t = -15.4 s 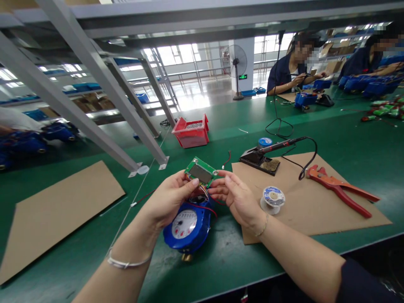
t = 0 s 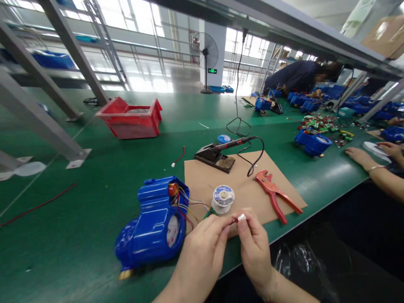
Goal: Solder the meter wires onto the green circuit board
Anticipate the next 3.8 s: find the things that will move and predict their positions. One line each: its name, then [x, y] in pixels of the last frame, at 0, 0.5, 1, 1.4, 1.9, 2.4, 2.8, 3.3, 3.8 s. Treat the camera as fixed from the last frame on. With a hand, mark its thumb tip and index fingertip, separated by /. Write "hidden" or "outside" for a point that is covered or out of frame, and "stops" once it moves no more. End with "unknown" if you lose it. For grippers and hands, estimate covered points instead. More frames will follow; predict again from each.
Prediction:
orange-red wire stripper: [275, 193] [271, 186] [279, 223] [247, 226] [230, 224] [235, 219] [230, 220] [229, 221] [234, 220]
red and black lead wire: [234, 220] [227, 218] [220, 215] [221, 220] [216, 230] [217, 231] [218, 231] [218, 234] [219, 236]
small white plug connector: [242, 218] [235, 212] [228, 206] [228, 211] hidden hidden hidden hidden hidden
right hand: [243, 221]/[233, 218] [268, 198]/[283, 186] [299, 248]/[263, 219] [260, 261]/[238, 237] [237, 259]/[218, 236] [242, 252]/[225, 239] [237, 246]/[221, 249] [236, 252]/[219, 244] [236, 254]/[218, 245]

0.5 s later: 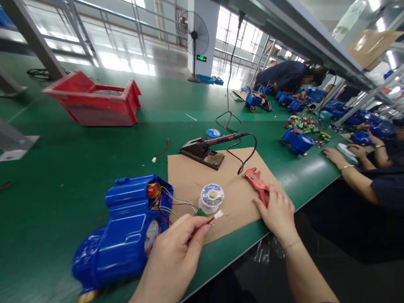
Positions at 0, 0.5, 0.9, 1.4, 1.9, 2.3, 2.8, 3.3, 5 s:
orange-red wire stripper: [258, 185] [270, 226] [239, 233] [220, 232] [224, 225] [219, 226] [219, 228] [224, 226] [225, 231]
red and black lead wire: [214, 221] [207, 219] [208, 224] [203, 236] [204, 238] [205, 238] [205, 241] [206, 244] [221, 229]
small white plug connector: [224, 212] [220, 206] [223, 211] hidden hidden hidden hidden hidden [236, 217]
right hand: [255, 197]/[269, 184] [288, 250]/[252, 220] [251, 269]/[227, 243] [226, 268]/[205, 243] [230, 259]/[212, 245] [227, 254]/[208, 257] [225, 261]/[205, 251] [225, 262]/[204, 252] [226, 280]/[209, 254]

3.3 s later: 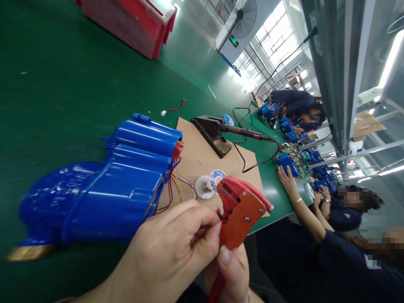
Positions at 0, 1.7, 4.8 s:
orange-red wire stripper: [239, 216] [241, 222] [253, 234]
red and black lead wire: [207, 227] [219, 218] [214, 221]
left hand: [216, 222]/[217, 233] [198, 240]/[212, 221] [228, 255]/[218, 233]
right hand: [221, 253]/[194, 235] [221, 273]/[198, 239] [236, 280]/[223, 235]

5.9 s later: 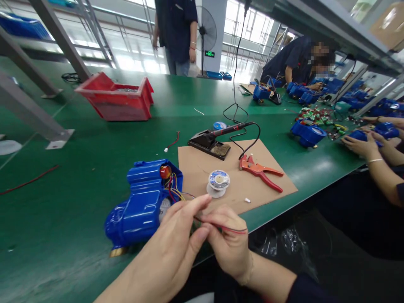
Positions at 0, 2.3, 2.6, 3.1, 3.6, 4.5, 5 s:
orange-red wire stripper: [259, 172] [259, 172] [254, 167] [257, 180] [246, 203] [250, 196] [265, 210]
red and black lead wire: [218, 226] [210, 208] [212, 211] [212, 212] [205, 220] [204, 219] [207, 221]
left hand: [205, 233]/[212, 205] [208, 210]/[206, 219] [210, 210]/[205, 225] [207, 213]/[206, 224] [202, 223]/[202, 227] [198, 224]/[198, 229] [205, 226]/[205, 222]
right hand: [202, 231]/[197, 222] [250, 182]/[254, 168] [259, 177]/[264, 164] [237, 219]/[238, 194] [211, 222]/[219, 207] [212, 219]/[220, 203] [215, 222]/[219, 210]

